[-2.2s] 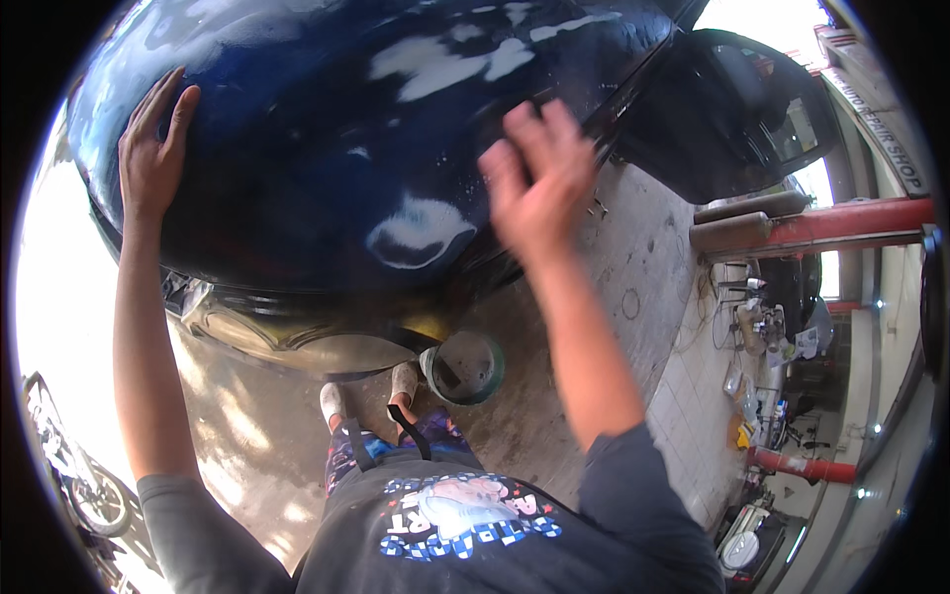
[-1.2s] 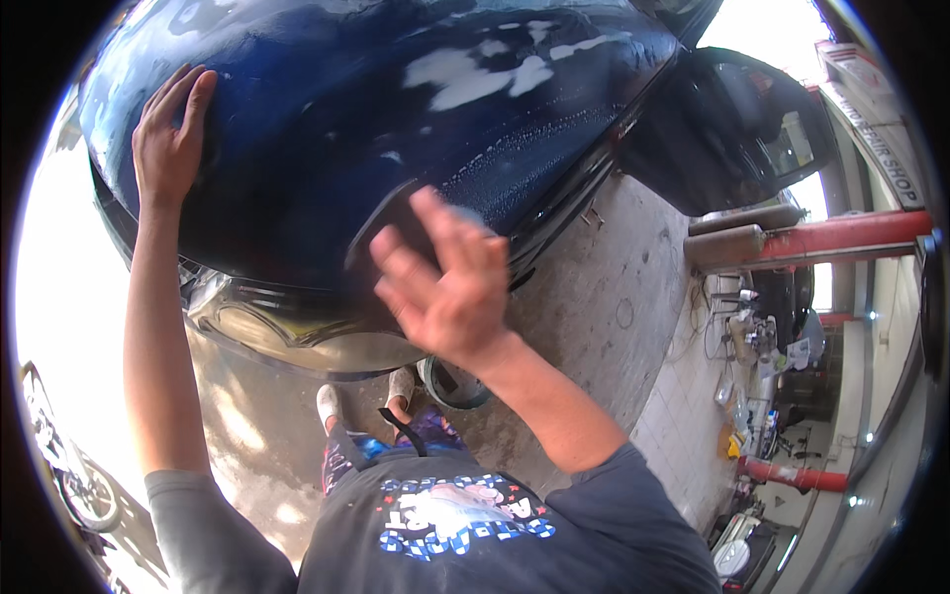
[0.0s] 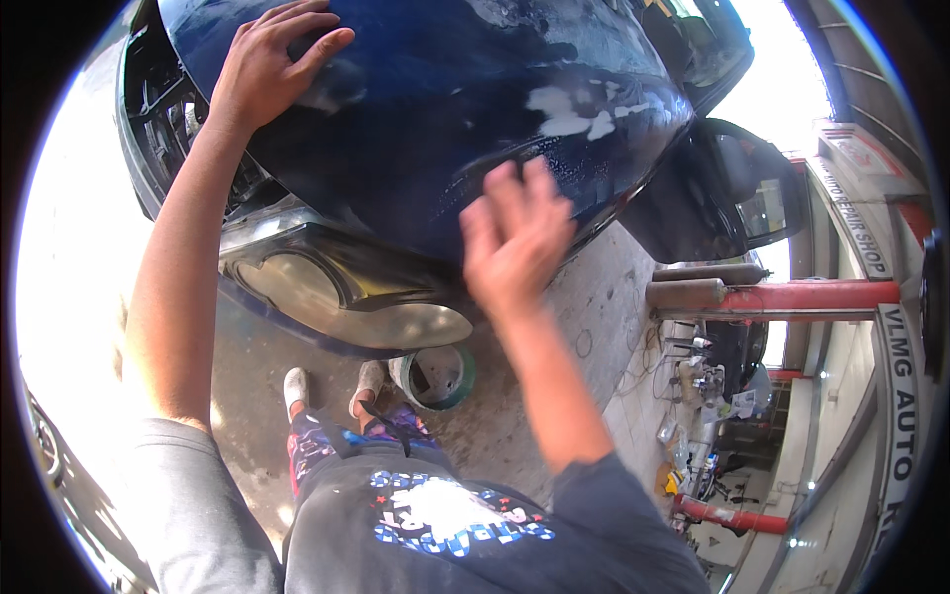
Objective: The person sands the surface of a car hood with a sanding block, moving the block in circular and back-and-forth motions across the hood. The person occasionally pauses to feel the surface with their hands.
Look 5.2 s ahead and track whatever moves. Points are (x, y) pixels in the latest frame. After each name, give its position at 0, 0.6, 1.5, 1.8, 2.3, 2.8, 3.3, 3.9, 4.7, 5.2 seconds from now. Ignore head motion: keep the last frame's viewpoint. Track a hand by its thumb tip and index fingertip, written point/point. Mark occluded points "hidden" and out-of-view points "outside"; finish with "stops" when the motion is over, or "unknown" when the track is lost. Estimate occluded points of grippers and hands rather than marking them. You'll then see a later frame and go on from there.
black and blue sanding block: (515, 181) (521, 192) (541, 175) (510, 189) (515, 177) (539, 170) (507, 185) (517, 190) (474, 225) (464, 221)
left hand: (331, 37)/(323, 15) (347, 44)/(335, 17) (329, 25)/(328, 14) (316, 18)/(320, 5) (250, 5)/outside (219, 15)/outside (240, 8)/outside (264, 5)/outside (290, 8)/outside (298, 14)/(307, 0)
right hand: (479, 207)/(498, 171) (485, 215)/(508, 176) (503, 205)/(521, 175) (484, 215)/(504, 179) (474, 208)/(501, 169) (488, 195)/(507, 165) (479, 203)/(499, 170) (476, 218)/(494, 184) (477, 218)/(498, 186) (465, 208)/(491, 176)

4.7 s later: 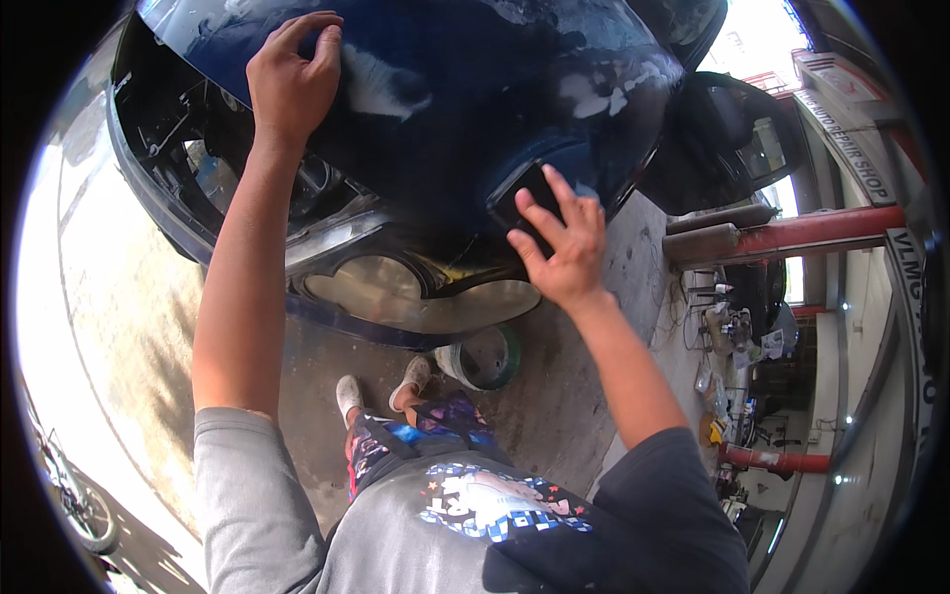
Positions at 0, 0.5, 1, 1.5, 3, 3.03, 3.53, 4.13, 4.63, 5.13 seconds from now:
black and blue sanding block: (528, 205) (521, 203) (540, 183) (520, 194) (568, 198) (499, 191) (561, 219) (492, 214) (573, 224) (590, 225)
left hand: (324, 24)/(330, 12) (333, 29)/(337, 16) (355, 44)/(349, 31) (366, 48)/(351, 28) (503, 57)/(512, 32) (507, 57)/(515, 32) (521, 57)/(525, 33) (525, 52)/(526, 28) (525, 44)/(522, 23) (523, 41)/(523, 21)
right hand: (531, 198)/(544, 168) (520, 191)/(538, 160) (540, 180)/(554, 155) (518, 203)/(532, 173) (500, 177)/(538, 168) (478, 172)/(519, 160) (532, 200)/(563, 193) (491, 203)/(529, 193) (546, 216)/(576, 208) (564, 214)/(593, 212)

